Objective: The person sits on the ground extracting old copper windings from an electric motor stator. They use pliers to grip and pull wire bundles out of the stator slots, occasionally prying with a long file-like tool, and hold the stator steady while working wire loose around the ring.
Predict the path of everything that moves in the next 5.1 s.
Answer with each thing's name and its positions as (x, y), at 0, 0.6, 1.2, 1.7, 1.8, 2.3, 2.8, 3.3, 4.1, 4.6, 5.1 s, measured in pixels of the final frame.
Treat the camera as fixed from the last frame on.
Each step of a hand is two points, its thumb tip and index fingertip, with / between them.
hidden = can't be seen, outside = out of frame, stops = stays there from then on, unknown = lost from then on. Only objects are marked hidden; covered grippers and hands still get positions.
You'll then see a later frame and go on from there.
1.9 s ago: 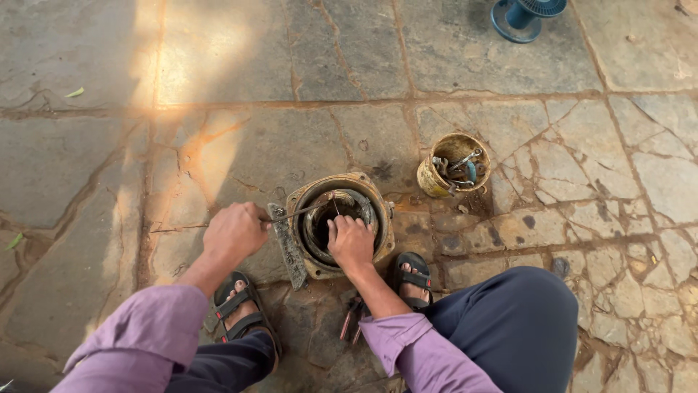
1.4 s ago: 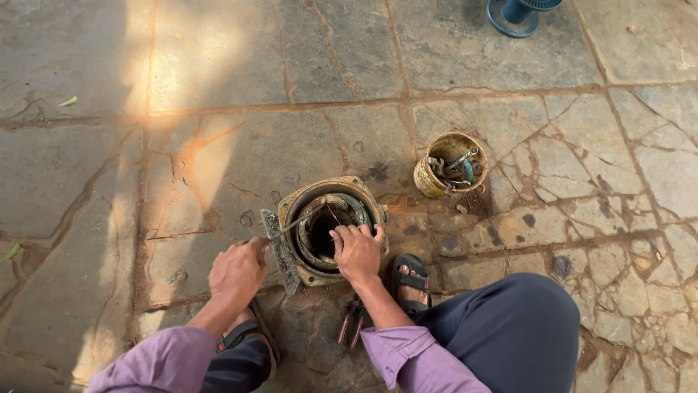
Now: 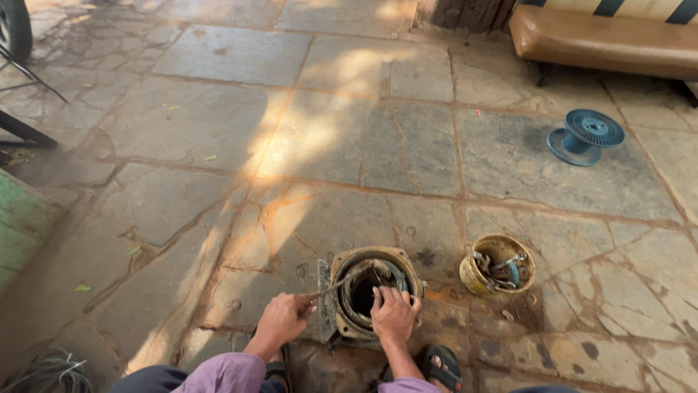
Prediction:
long screwdriver with red handle: (320, 293) (322, 296) (323, 289) (320, 294) (320, 292) (330, 263) (402, 275) (433, 301) (425, 300) stops
pliers with red and black handles: (381, 379) (381, 379) (381, 379) (387, 366) (382, 371) (431, 337) (470, 310) (533, 342) (480, 335) (487, 334) (486, 334)
left hand: (313, 307)/(319, 292) (311, 312)/(317, 298) (306, 303)/(308, 291) (306, 306)/(305, 295) (307, 302)/(305, 290) (315, 281)/(312, 268) (407, 283)/(411, 269) (471, 336)/(477, 314) (455, 330)/(467, 313) (461, 326)/(468, 308) (460, 326)/(470, 308)
right hand: (373, 280)/(378, 281) (374, 284)/(378, 287) (413, 338)/(433, 357) (374, 356)/(404, 389) (397, 352)/(384, 372) (436, 344)/(432, 340) (477, 338)/(476, 314) (513, 363)/(524, 348) (446, 370)/(470, 361) (458, 364)/(480, 359) (458, 365)/(479, 357)

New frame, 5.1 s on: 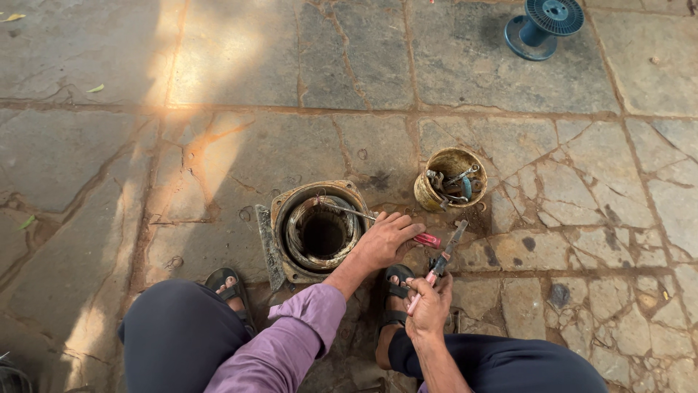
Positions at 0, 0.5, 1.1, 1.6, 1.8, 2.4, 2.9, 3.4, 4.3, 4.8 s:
pliers with red and black handles: (438, 265) (434, 264) (458, 262) (458, 269) (457, 269) (441, 271) (429, 259) (458, 260) (477, 273) (503, 256)
left hand: (414, 245)/(423, 227) (412, 237)/(417, 217) (426, 256)/(413, 233) (420, 265)/(409, 250) (418, 260)/(411, 248) (421, 247)/(413, 237) (419, 237)/(409, 222) (423, 238)/(417, 227) (422, 239)/(412, 221) (423, 214)/(417, 208)
right hand: (412, 281)/(432, 270) (413, 283)/(430, 264) (429, 273)/(446, 265) (428, 280)/(444, 278) (426, 280)/(443, 279) (408, 289)/(433, 269) (408, 279)/(424, 264) (426, 277)/(449, 254) (429, 277)/(457, 253) (466, 254)/(484, 253)

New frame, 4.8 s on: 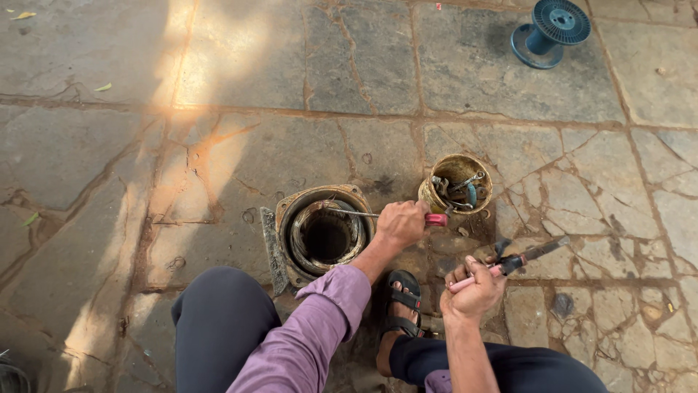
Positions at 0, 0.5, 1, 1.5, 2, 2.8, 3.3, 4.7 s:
long screwdriver with red handle: (385, 215) (385, 220) (380, 218) (366, 212) (268, 194) (271, 254) (282, 253) (267, 235)
pliers with red and black handles: (508, 264) (497, 277) (440, 255) (450, 249) (443, 230) (389, 207) (391, 213) (395, 218)
left hand: (427, 219)/(421, 213) (429, 239)/(418, 222) (421, 227)/(416, 220) (411, 210)/(404, 206) (259, 184)/(258, 185) (259, 274)/(258, 258) (265, 280)/(262, 264) (244, 251)/(241, 246)
right hand: (471, 261)/(489, 260) (452, 270)/(466, 272) (426, 274)/(437, 264) (429, 266)/(438, 261) (419, 233)/(430, 246) (376, 213)/(402, 207) (376, 220)/(395, 211) (379, 222)/(393, 212)

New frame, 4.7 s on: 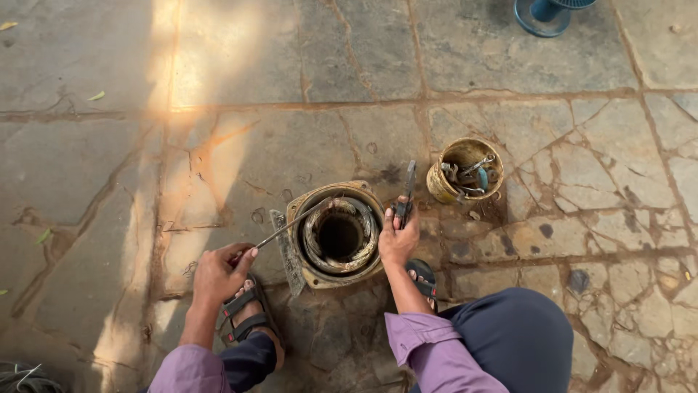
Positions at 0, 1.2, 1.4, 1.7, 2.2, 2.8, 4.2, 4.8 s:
long screwdriver with red handle: (276, 234) (280, 237) (280, 236) (279, 234) (279, 236) (276, 226) (287, 218) (288, 219)
pliers with red and black handles: (404, 206) (405, 207) (404, 206) (404, 206) (405, 207) (386, 286) (336, 313) (336, 313)
left hand: (255, 253)/(251, 247) (263, 256)/(257, 245) (263, 255)/(257, 244) (264, 251)/(260, 240) (267, 252)/(261, 245) (268, 242)/(258, 235) (276, 228)/(275, 228) (278, 229)/(276, 229)
right hand: (388, 211)/(402, 201) (389, 208)/(405, 197) (388, 209)/(403, 198) (390, 208)/(404, 198) (390, 204)/(406, 194) (375, 272)/(372, 282) (342, 204)/(344, 195) (339, 195)/(345, 194)

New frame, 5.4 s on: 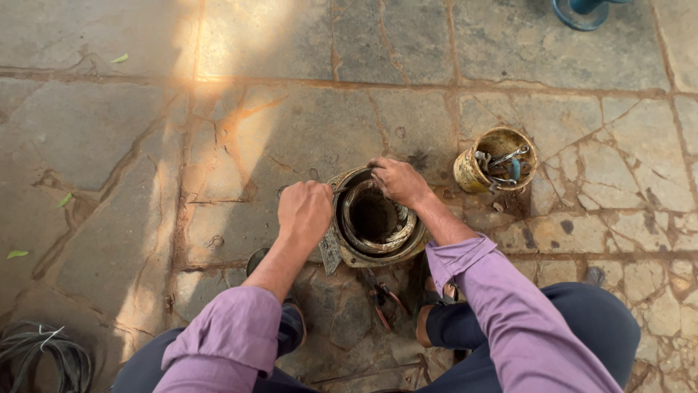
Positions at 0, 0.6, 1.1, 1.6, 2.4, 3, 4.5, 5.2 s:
long screwdriver with red handle: (328, 193) (320, 182) (316, 183) (313, 186) (319, 189) (318, 190) (314, 201) (319, 200)
left hand: (321, 197)/(322, 204) (308, 190)/(304, 185) (301, 194)/(299, 187) (299, 195)/(295, 190) (302, 196)/(298, 190) (303, 198)/(298, 191) (303, 207)/(299, 200) (311, 199)/(299, 224)
right hand: (369, 174)/(372, 170) (370, 194)/(369, 184) (368, 205)/(372, 185) (361, 200)/(359, 194) (365, 184)/(367, 174) (365, 182)/(365, 177) (361, 180)/(361, 186) (369, 191)/(368, 192)

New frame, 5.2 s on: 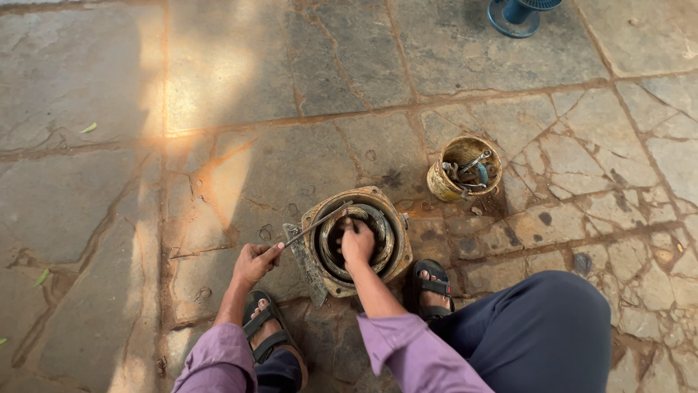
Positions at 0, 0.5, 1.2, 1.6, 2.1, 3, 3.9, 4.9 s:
long screwdriver with red handle: (299, 235) (276, 204) (275, 237) (288, 233) (294, 233) (276, 247) (301, 245) (290, 241)
left hand: (291, 235)/(283, 261) (263, 213)/(265, 236) (260, 247)/(247, 268) (273, 244)/(254, 258) (288, 239)/(278, 255) (256, 263)/(237, 277) (290, 259)/(273, 272) (278, 255)/(261, 265)
right hand: (348, 216)/(348, 218) (358, 207)/(350, 207) (343, 208)/(349, 215) (340, 208)/(348, 218) (340, 211)/(346, 216) (343, 203)/(348, 192) (344, 225)/(347, 205) (346, 223)/(346, 207)

